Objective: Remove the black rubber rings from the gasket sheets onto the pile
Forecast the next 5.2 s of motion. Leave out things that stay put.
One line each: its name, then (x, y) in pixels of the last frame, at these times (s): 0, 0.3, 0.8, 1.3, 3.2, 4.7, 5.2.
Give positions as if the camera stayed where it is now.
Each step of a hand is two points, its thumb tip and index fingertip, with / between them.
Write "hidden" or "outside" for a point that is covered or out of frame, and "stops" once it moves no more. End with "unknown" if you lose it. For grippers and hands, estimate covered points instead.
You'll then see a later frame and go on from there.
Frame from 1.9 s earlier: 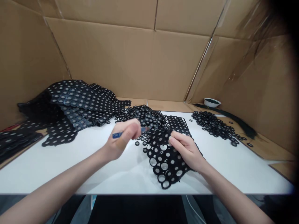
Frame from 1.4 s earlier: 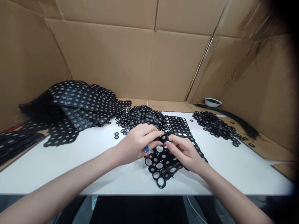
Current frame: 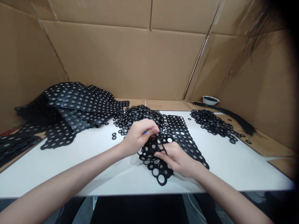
blue-handled tool: (145, 133) (136, 133) (114, 136) (120, 119) (125, 123) (145, 153) (132, 154)
black rubber ring: hidden (148, 125) (143, 130) (141, 123) hidden hidden hidden
left hand: (157, 126)/(155, 134) (146, 121)/(148, 120) (143, 135)/(143, 116) (141, 115)/(144, 123) (135, 123)/(138, 122) (159, 143)/(161, 143) (143, 128)/(144, 125)
right hand: (155, 154)/(165, 162) (156, 151)/(171, 159) (155, 151)/(169, 158) (154, 151)/(168, 158) (156, 158)/(158, 154) (154, 151)/(152, 155) (153, 151)/(152, 157)

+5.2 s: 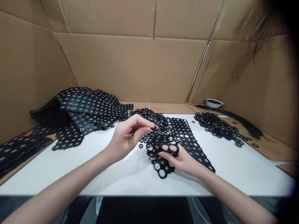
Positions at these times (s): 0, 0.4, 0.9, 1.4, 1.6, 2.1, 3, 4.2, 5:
black rubber gasket sheet: (163, 154) (165, 156) (164, 156) (165, 155) (166, 155) (165, 153) (165, 154) (166, 148) (170, 153)
blue-handled tool: (141, 154) (127, 154) (128, 160) (128, 133) (129, 124) (135, 134) (148, 144) hidden (148, 150)
black rubber ring: (154, 129) (158, 136) (159, 138) (148, 122) hidden hidden hidden hidden hidden
left hand: (151, 129)/(151, 127) (157, 143)/(158, 124) (157, 145)/(159, 126) (145, 128)/(148, 124) (140, 122)/(138, 122) (148, 131)/(152, 128) (162, 142)/(158, 149) (155, 138)/(150, 146) (161, 146)/(158, 152)
right hand: (159, 152)/(158, 158) (159, 153)/(156, 156) (160, 153)/(156, 155) (161, 152)/(159, 154) (163, 152)/(164, 155) (163, 150)/(162, 152) (165, 147)/(161, 151) (171, 140)/(167, 142) (162, 151)/(163, 156)

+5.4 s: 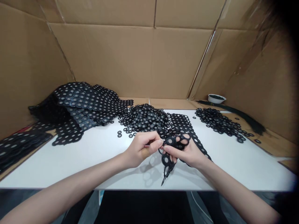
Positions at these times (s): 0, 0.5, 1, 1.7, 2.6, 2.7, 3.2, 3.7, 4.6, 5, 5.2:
black rubber gasket sheet: (172, 149) (173, 145) (173, 147) (172, 147) (170, 145) (171, 143) (164, 146) (162, 146) (164, 150) (164, 153) (163, 157)
blue-handled tool: (142, 145) (135, 143) (144, 146) (150, 149) (134, 119) (134, 120) (132, 125) (127, 128) (141, 151) (142, 155) (148, 159)
left hand: (163, 141)/(159, 150) (156, 138)/(158, 135) (161, 141)/(163, 147) (162, 142)/(159, 150) (139, 117)/(139, 119) (143, 115)/(143, 123) (156, 130)/(150, 135) (149, 126)/(144, 136) (156, 138)/(158, 138) (164, 150)/(165, 133) (164, 148)/(164, 138)
right hand: (163, 148)/(165, 153) (165, 147)/(164, 149) (164, 149)/(162, 152) (162, 149)/(163, 153) (162, 150)/(155, 146) (164, 150)/(158, 152) (162, 167)/(150, 146) (160, 144)/(148, 142) (155, 145)/(158, 158) (158, 146)/(157, 157) (157, 145)/(167, 157)

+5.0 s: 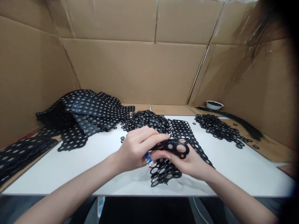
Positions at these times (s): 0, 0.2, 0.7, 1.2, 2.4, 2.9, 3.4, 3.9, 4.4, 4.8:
black rubber gasket sheet: (168, 157) (167, 161) (168, 156) (174, 152) (181, 149) (180, 149) (172, 149) (173, 149) (172, 149) (172, 154)
blue-handled tool: (149, 159) (154, 163) (143, 153) hidden (142, 160) (137, 147) (115, 144) (113, 191) (134, 191) (105, 160)
left hand: (169, 155)/(169, 139) (168, 152)/(168, 143) (164, 148)/(168, 143) (138, 121)/(139, 123) (164, 148)/(167, 141) (162, 147)/(165, 142) (136, 125)/(154, 135) (146, 201)/(151, 167) (166, 180)/(149, 165) (124, 145)/(140, 156)
right hand: (162, 151)/(161, 161) (161, 150)/(171, 162) (160, 151)/(157, 160) (171, 150)/(165, 151) (166, 153)/(163, 149) (163, 149)/(163, 149) (164, 145)/(164, 143) (164, 144)/(164, 144) (157, 147)/(156, 149) (158, 146)/(159, 148)

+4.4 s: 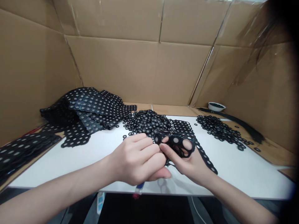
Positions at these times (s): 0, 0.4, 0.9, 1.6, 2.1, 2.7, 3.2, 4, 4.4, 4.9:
black rubber gasket sheet: (177, 148) (176, 153) (178, 154) (177, 152) (177, 149) (173, 151) (175, 154) (174, 159) (172, 164) (174, 167)
blue-handled tool: (140, 187) (114, 156) (141, 152) (144, 154) (141, 143) (135, 125) (143, 138) (144, 161) (140, 149) (140, 142)
left hand: (172, 177)/(154, 164) (134, 142)/(146, 154) (157, 145)/(161, 140) (159, 143)/(155, 153) (157, 132)/(152, 142) (137, 124)/(140, 123) (166, 142)/(175, 136) (169, 161)/(177, 136) (167, 150)/(170, 133) (171, 152)/(171, 144)
right hand: (161, 146)/(160, 148) (162, 145)/(163, 147) (165, 144)/(163, 146) (161, 152)/(164, 153) (161, 154)/(162, 152) (166, 158)/(157, 156) (170, 154)/(158, 153) (177, 164)/(161, 161) (173, 151)/(179, 164) (173, 151)/(176, 167)

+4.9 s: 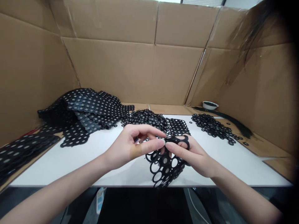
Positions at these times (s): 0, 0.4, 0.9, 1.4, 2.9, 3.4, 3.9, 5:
black rubber gasket sheet: (167, 158) (170, 162) (167, 163) (158, 150) (160, 145) (161, 144) (162, 144) (164, 145)
blue-handled tool: (137, 137) (138, 132) (141, 128) (143, 125) hidden hidden (139, 133) hidden
left hand: (164, 144)/(165, 138) (163, 144)/(167, 131) (143, 115)/(144, 114) (154, 126)/(156, 125) (147, 119)/(149, 118) (156, 135)/(156, 124) (156, 137)/(157, 123) (161, 137)/(157, 132)
right hand: (167, 144)/(170, 158) (167, 149)/(166, 160) (164, 151)/(172, 162) (154, 136)/(157, 144) (160, 143)/(152, 143) (162, 143)/(156, 137) (162, 137)/(157, 132) (162, 134)/(162, 140)

